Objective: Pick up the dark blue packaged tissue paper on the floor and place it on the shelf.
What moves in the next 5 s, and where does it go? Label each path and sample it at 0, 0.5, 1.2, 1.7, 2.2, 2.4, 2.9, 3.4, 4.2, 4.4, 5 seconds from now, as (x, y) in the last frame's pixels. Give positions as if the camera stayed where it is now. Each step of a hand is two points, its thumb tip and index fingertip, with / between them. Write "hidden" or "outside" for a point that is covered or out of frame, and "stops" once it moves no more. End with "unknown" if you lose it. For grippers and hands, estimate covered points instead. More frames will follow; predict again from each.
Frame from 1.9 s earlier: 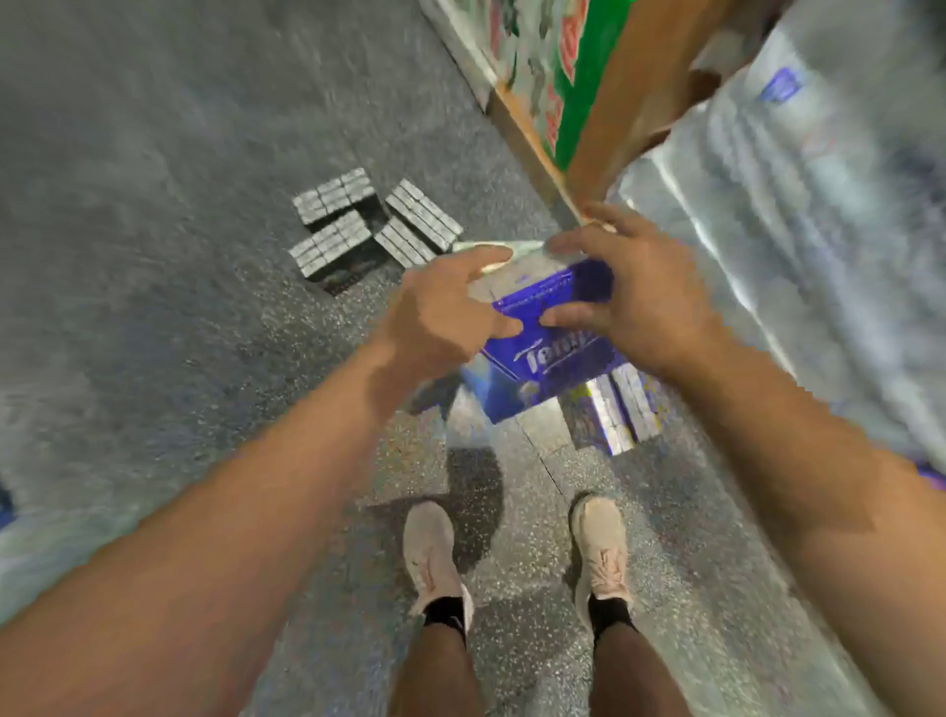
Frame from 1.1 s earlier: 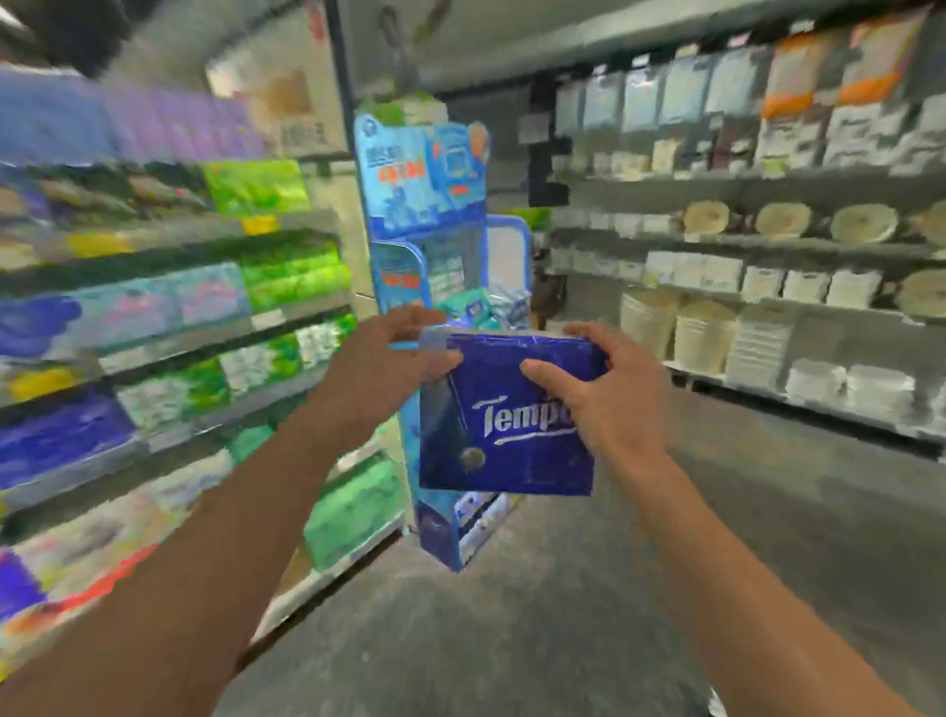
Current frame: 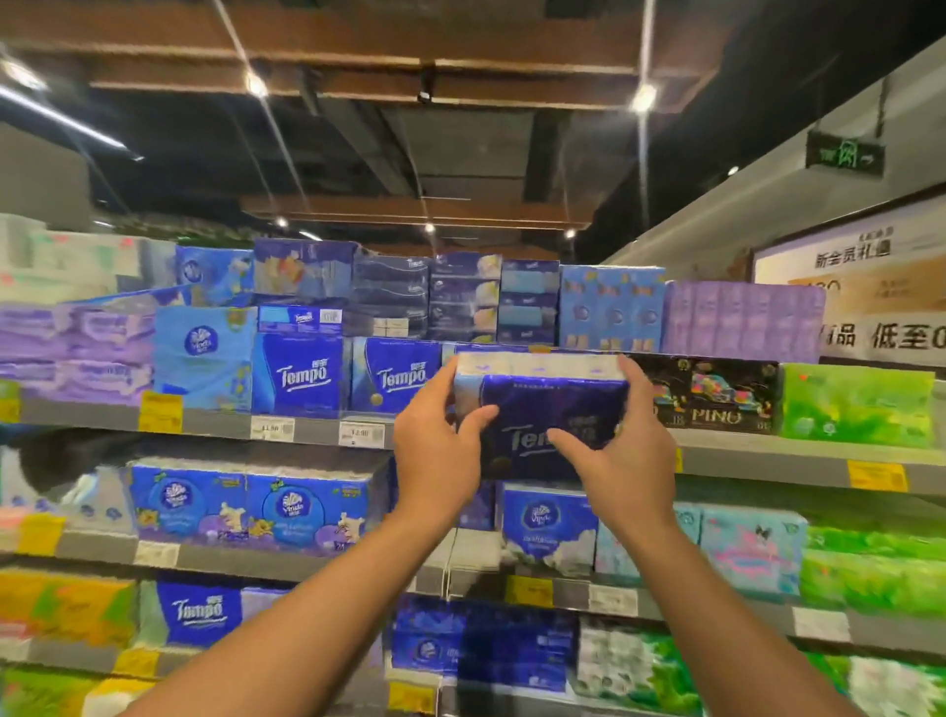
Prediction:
dark blue Tempo tissue pack with round emblem: (540, 418) (488, 365) (480, 380) stops
left hand: (493, 406)/(458, 354) (463, 347)/(444, 318) (463, 385)/(435, 350) (660, 539)/(662, 512) unknown
right hand: (548, 432)/(617, 359) (509, 373)/(548, 321) (496, 392)/(533, 350) (666, 556)/(717, 521) unknown

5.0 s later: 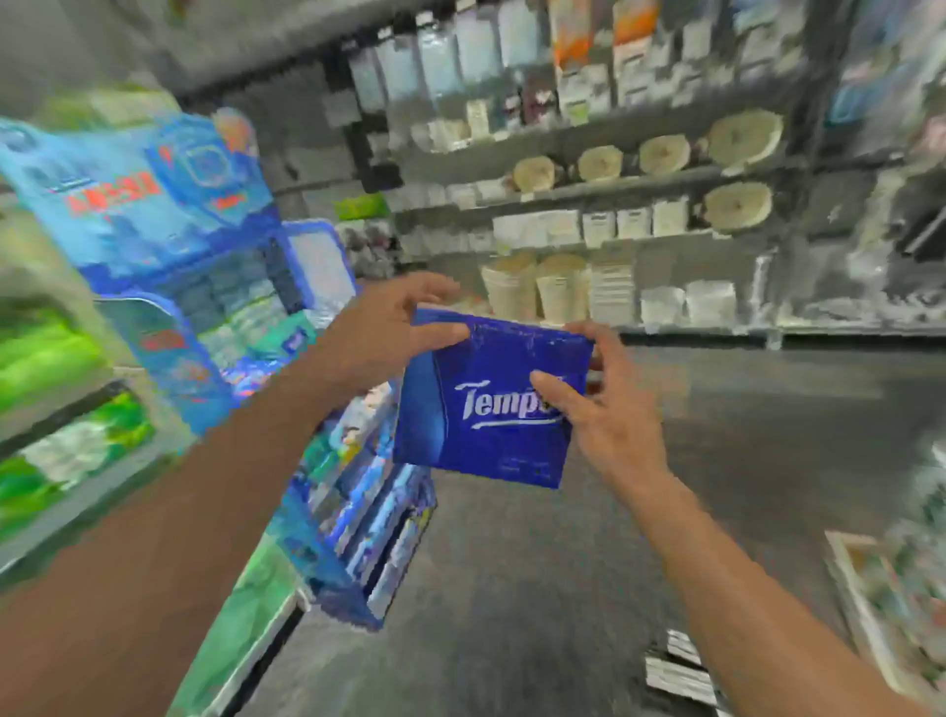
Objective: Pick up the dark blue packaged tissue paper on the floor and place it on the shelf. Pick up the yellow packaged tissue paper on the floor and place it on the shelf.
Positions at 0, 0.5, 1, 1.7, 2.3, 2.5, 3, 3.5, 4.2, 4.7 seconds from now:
dark blue Tempo tissue pack with light blue edge: (491, 399) outside hidden hidden hidden hidden hidden hidden hidden hidden
right hand: (533, 385)/(561, 339) outside unknown

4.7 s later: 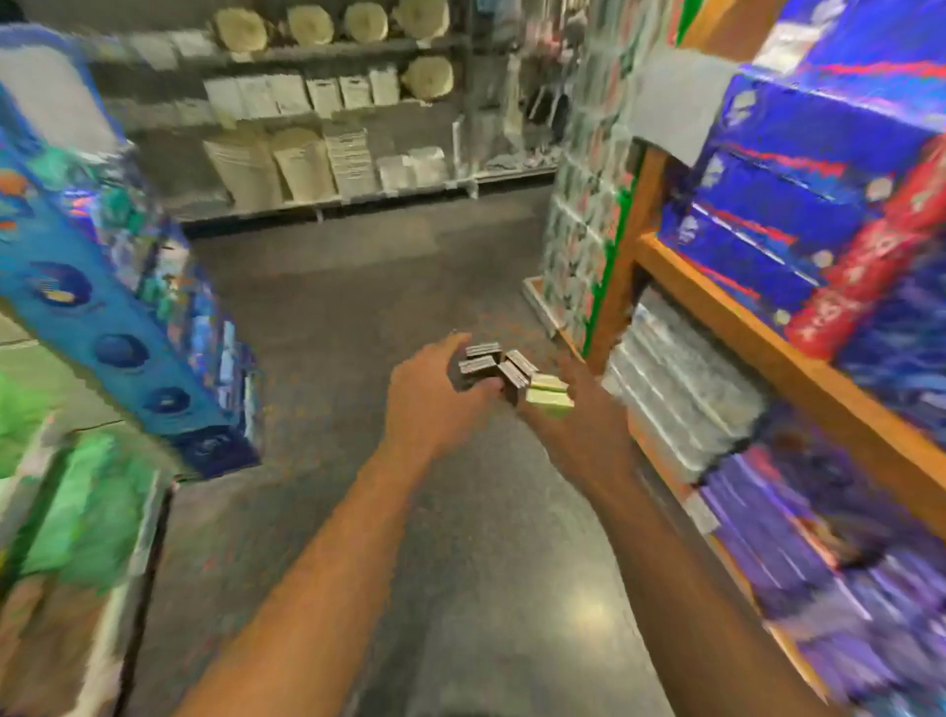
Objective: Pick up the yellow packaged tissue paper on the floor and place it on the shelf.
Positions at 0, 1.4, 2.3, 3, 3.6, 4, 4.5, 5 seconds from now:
yellow and blue bear tissue pack: hidden (605, 440) (592, 354) (342, 203) outside outside hidden hidden
left hand: (501, 386)/(473, 340) (602, 441)/(604, 433) (595, 353)/(578, 341) (312, 202)/(254, 191) outside unknown
right hand: (512, 401)/(541, 353) (609, 445)/(628, 449) (591, 367)/(614, 364) (349, 201)/(344, 186) outside outside unknown

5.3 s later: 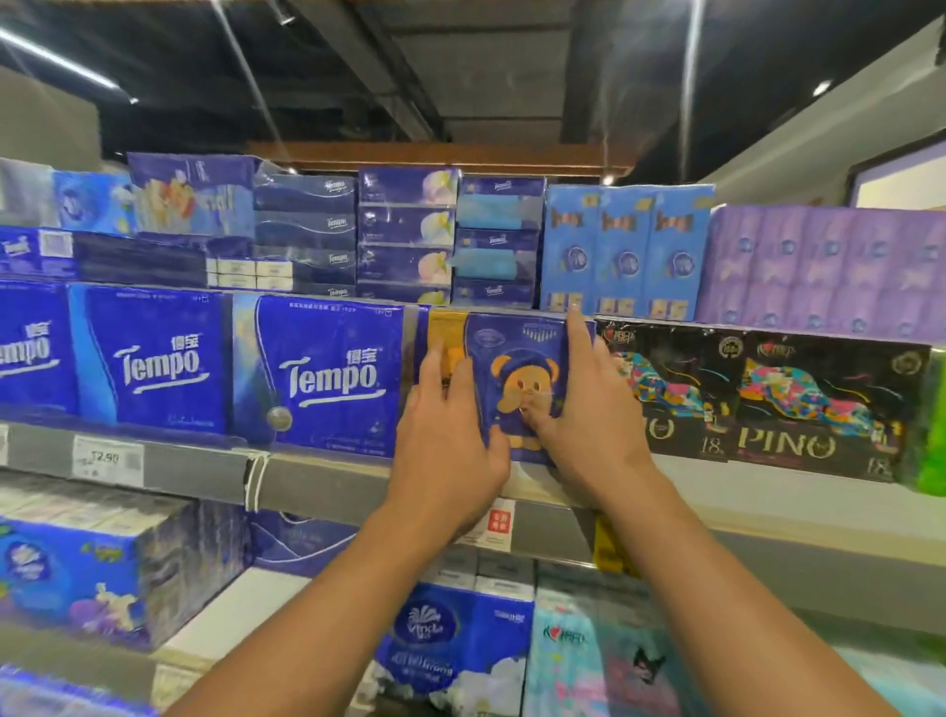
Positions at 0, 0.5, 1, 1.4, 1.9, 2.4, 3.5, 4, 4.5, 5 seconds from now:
yellow and blue bear tissue pack: (506, 384) (420, 416) stops
left hand: (501, 420)/(470, 345) (532, 473)/(530, 425) unknown
right hand: (528, 395)/(576, 301) (604, 493)/(634, 404) unknown

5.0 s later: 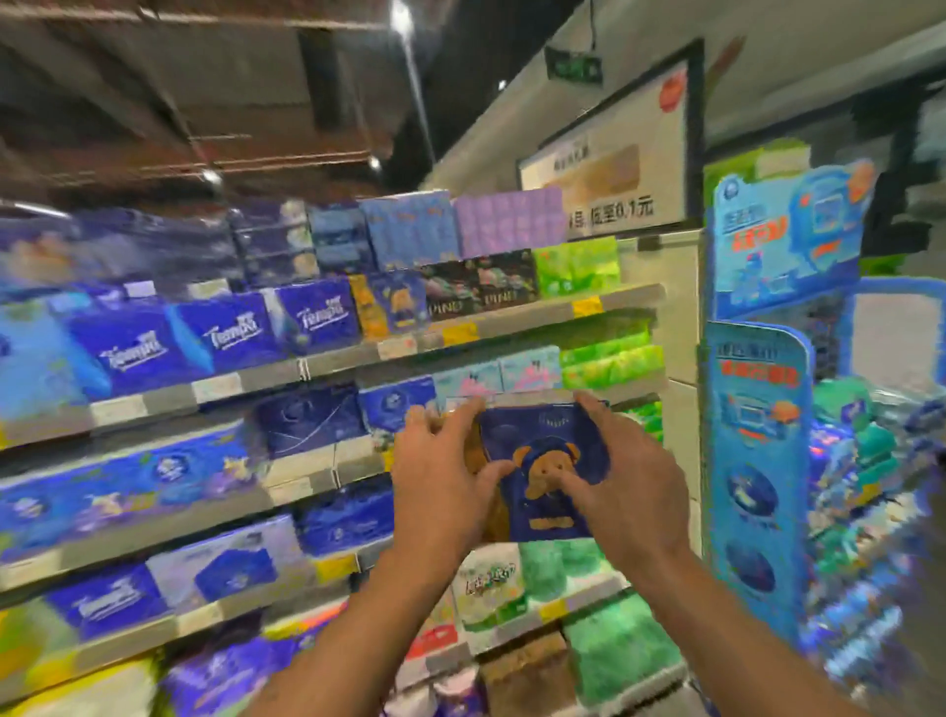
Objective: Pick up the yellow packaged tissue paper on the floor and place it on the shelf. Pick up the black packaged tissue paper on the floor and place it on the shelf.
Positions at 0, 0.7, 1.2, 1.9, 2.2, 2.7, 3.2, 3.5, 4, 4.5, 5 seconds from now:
yellow and blue bear tissue pack: (532, 469) (434, 298) (398, 303) stops
left hand: (514, 463)/(483, 395) (420, 304)/(403, 259) (384, 303)/(374, 262) (386, 314)/(365, 284) (433, 331)/(427, 306) (698, 531)/(700, 489) unknown
right hand: (547, 468)/(576, 393) (449, 297)/(461, 255) (411, 300)/(421, 262) (409, 318)/(420, 270) (455, 335)/(466, 300) (721, 555)/(775, 520) unknown

